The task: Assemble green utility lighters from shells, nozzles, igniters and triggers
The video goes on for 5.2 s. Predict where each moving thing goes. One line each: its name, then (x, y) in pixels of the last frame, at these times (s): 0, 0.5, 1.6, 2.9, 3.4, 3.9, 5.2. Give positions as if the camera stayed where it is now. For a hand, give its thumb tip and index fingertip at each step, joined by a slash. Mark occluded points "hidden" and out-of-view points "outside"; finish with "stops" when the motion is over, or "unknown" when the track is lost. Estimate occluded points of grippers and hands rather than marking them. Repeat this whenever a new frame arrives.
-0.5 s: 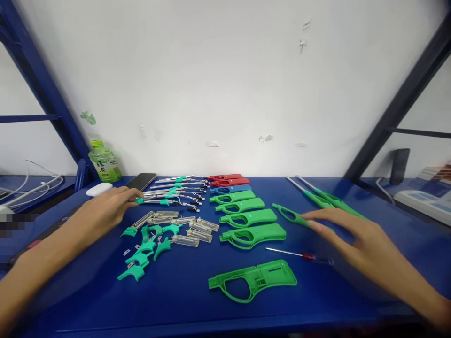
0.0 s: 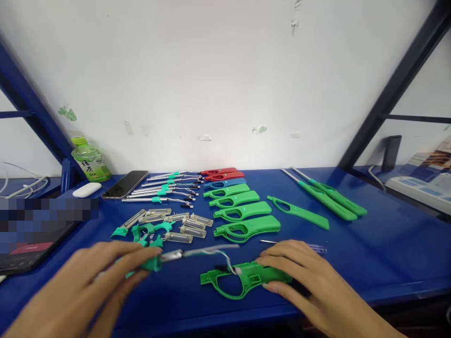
metal nozzle with teal collar and wired igniter: (152, 231) (188, 287) (186, 288) (186, 288) (185, 287) (185, 287) (172, 288)
teal plastic trigger: (156, 242) (156, 242) (156, 242) (156, 242) (155, 245) hidden (241, 284)
right hand: (269, 287)/(257, 265) (269, 287)/(258, 260) (270, 287)/(260, 270) (258, 283)/(252, 283) (257, 282)/(251, 280) (260, 281)/(252, 278) (261, 279)/(257, 281)

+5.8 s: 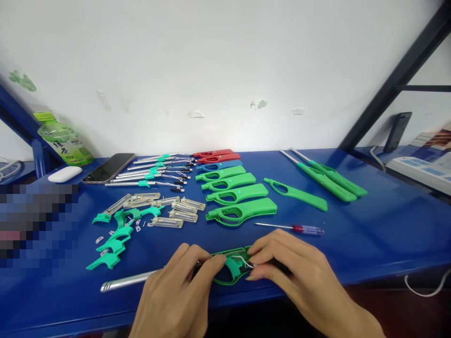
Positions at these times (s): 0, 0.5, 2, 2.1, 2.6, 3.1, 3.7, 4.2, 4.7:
left hand: (203, 267)/(224, 258) (204, 269)/(227, 260) (203, 258)/(225, 252) (202, 259)/(225, 251) (205, 261)/(225, 254) (200, 261)/(226, 254) (220, 272)/(230, 256) stops
right hand: (253, 266)/(254, 272) (253, 262)/(258, 268) (255, 263)/(250, 265) (254, 264)/(250, 265) (252, 263)/(250, 264) (252, 265)/(249, 264) (256, 266)/(247, 264) (263, 270)/(246, 258) (260, 268)/(246, 256)

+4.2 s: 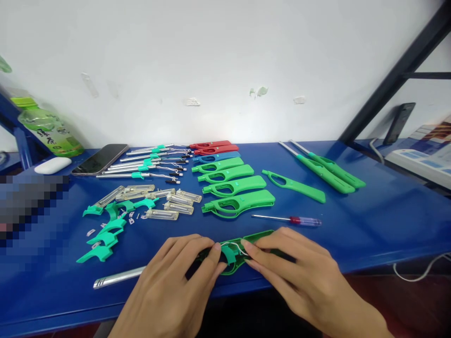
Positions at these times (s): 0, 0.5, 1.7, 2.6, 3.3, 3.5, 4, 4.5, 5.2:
green lighter shell half, open inner side: (240, 252) (241, 251) (241, 250) (238, 253) (237, 254) (237, 254) (235, 259) stops
metal nozzle with teal collar and wired igniter: (146, 270) (146, 270) (145, 273) (180, 260) (157, 273) stops
clear plastic fuel tank: (163, 215) (163, 215) (163, 215) (163, 215) (163, 215) (163, 216) (227, 269) (248, 245) (246, 247)
left hand: (214, 267)/(223, 250) (215, 266)/(224, 251) (223, 262)/(225, 252) (184, 265)/(193, 250) (138, 215)/(146, 209) (152, 215)/(156, 210) (190, 276)/(209, 261) (134, 215)/(138, 212) (145, 211)/(146, 217)
right hand: (259, 262)/(242, 250) (256, 259)/(242, 248) (256, 251)/(244, 256) (253, 262)/(247, 249) (253, 262)/(246, 246) (253, 260)/(246, 246) (232, 283)/(224, 243) (258, 251)/(249, 239) (257, 254)/(245, 242)

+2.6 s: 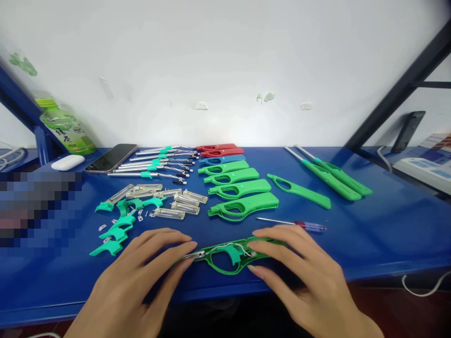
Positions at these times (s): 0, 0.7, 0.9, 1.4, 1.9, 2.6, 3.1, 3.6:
metal nozzle with teal collar and wired igniter: (189, 256) (168, 266) stops
clear plastic fuel tank: (169, 213) (169, 213) (170, 215) (233, 268) (253, 245) (251, 248) (251, 247) (255, 244)
left hand: (191, 262)/(199, 248) (148, 212)/(155, 206) (160, 212)/(163, 208) (198, 271)/(216, 258) (143, 212)/(146, 210) (154, 209)/(154, 214) (154, 207)/(153, 213) (154, 207)/(156, 208)
right hand: (258, 262)/(252, 249) (258, 262)/(251, 247) (257, 260)/(250, 247) (239, 280)/(231, 242) (264, 252)/(255, 240) (262, 254)/(250, 242) (261, 252)/(249, 242) (263, 249)/(254, 239)

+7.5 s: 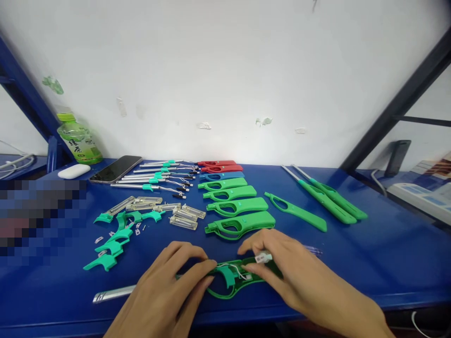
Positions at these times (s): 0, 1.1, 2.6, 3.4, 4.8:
green lighter shell half, open inner side: (243, 275) (236, 277) (238, 278) (240, 284) (238, 277)
metal nozzle with teal collar and wired igniter: (135, 290) (134, 288) (135, 287) (131, 288) (126, 293)
clear plastic fuel tank: (269, 257) (255, 301) (267, 277) (268, 284) (268, 291)
small metal valve lever: (259, 258) (248, 313) (257, 283) (260, 289) (259, 299)
left hand: (202, 272)/(219, 266) (202, 273)/(219, 276) (202, 276)/(220, 273) (199, 277)/(213, 260) (197, 268)/(218, 257)
right hand: (250, 262)/(249, 261) (243, 269)/(250, 286) (251, 252)/(247, 270) (261, 261)/(255, 283) (246, 262)/(257, 286)

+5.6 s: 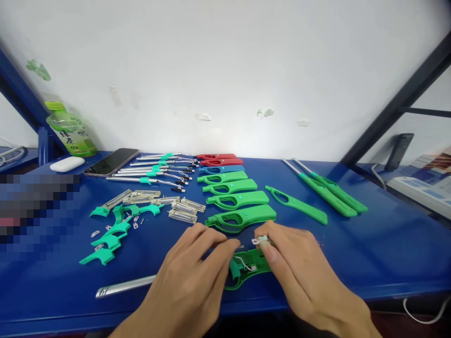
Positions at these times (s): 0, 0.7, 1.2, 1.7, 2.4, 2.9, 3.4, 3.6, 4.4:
metal nozzle with teal collar and wired igniter: (152, 280) (153, 279) (154, 278) (157, 278) (154, 278) (154, 278) (153, 278) (153, 278) (161, 274)
clear plastic fuel tank: (266, 241) (256, 252) (255, 252) (253, 256) (260, 250) (257, 253) (260, 248) (260, 242) (256, 251)
small metal valve lever: (256, 241) (248, 255) (246, 255) (245, 258) (241, 252) (240, 255) (239, 251) (242, 246) (243, 255)
left hand: (225, 251)/(245, 243) (229, 255)/(241, 258) (227, 255)/(242, 256) (228, 262)/(242, 259) (227, 251)/(241, 256) (229, 253)/(241, 259) (229, 251)/(243, 251) (226, 254)/(240, 238) (231, 277)/(235, 259)
right hand: (261, 246)/(259, 257) (255, 252)/(255, 268) (254, 253)/(254, 267) (253, 258)/(248, 265) (254, 253)/(248, 249) (255, 256)/(246, 248) (253, 252)/(249, 241) (254, 244)/(253, 241) (256, 253)/(251, 249)

